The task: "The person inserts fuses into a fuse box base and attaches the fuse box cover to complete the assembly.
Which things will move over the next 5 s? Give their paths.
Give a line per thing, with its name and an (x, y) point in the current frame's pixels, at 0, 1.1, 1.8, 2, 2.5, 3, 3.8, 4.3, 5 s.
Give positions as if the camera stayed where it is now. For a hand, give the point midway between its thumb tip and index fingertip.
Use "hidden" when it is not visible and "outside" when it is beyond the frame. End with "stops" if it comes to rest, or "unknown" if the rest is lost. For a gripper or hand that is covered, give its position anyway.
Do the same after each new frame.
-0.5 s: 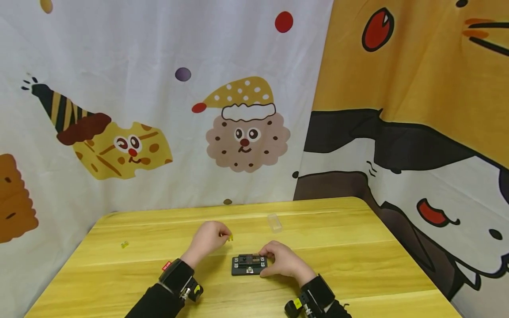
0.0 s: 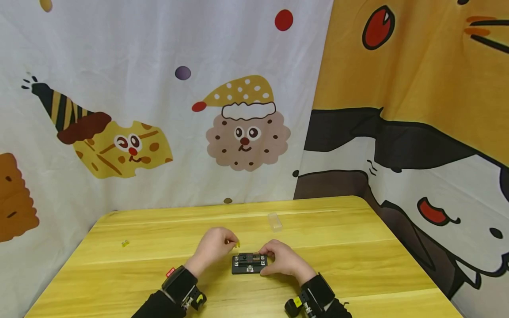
small yellow blade fuse: (238, 245) (241, 253) (243, 254) (243, 254) (243, 255) hidden hidden hidden (242, 256)
left hand: (239, 244) (245, 252) (246, 254) (246, 254) (245, 255) (244, 255) (243, 256) stops

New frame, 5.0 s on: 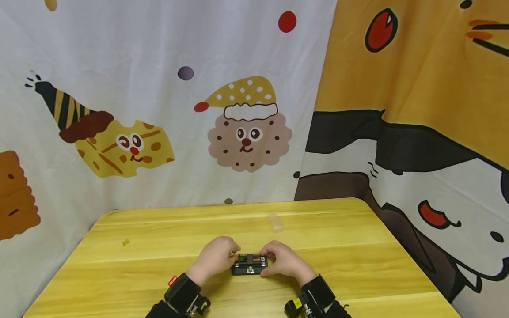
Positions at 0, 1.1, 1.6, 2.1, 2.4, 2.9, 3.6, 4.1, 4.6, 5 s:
small yellow blade fuse: (126, 242) hidden hidden hidden hidden hidden hidden hidden (165, 221) (192, 227)
left hand: (240, 257) (153, 238) (126, 240) (126, 239) (124, 240) (128, 240) (131, 241) (135, 233) (161, 228) (191, 231)

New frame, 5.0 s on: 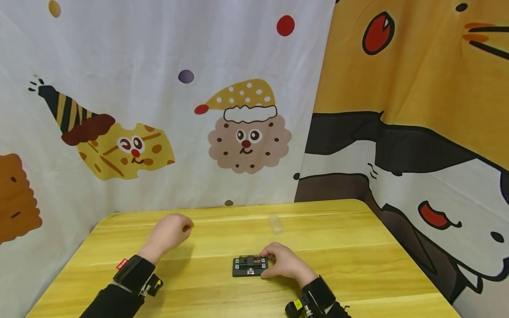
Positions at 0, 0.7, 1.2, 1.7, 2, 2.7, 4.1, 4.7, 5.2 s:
small yellow blade fuse: (192, 228) (229, 246) (241, 258) hidden hidden hidden hidden hidden (243, 263)
left hand: (191, 232) (228, 247) (238, 259) (244, 264) (244, 264) (244, 262) (247, 262) (243, 261) (239, 271)

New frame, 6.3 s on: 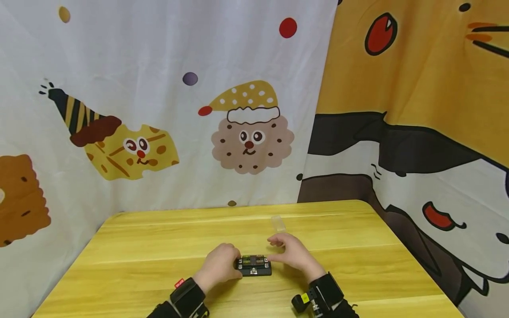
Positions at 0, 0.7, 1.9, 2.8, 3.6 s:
clear plastic fuse box cover: (278, 223) (278, 223) (276, 226) (255, 250) (251, 259)
right hand: (270, 250) (282, 228) (284, 231) (264, 252) (260, 258)

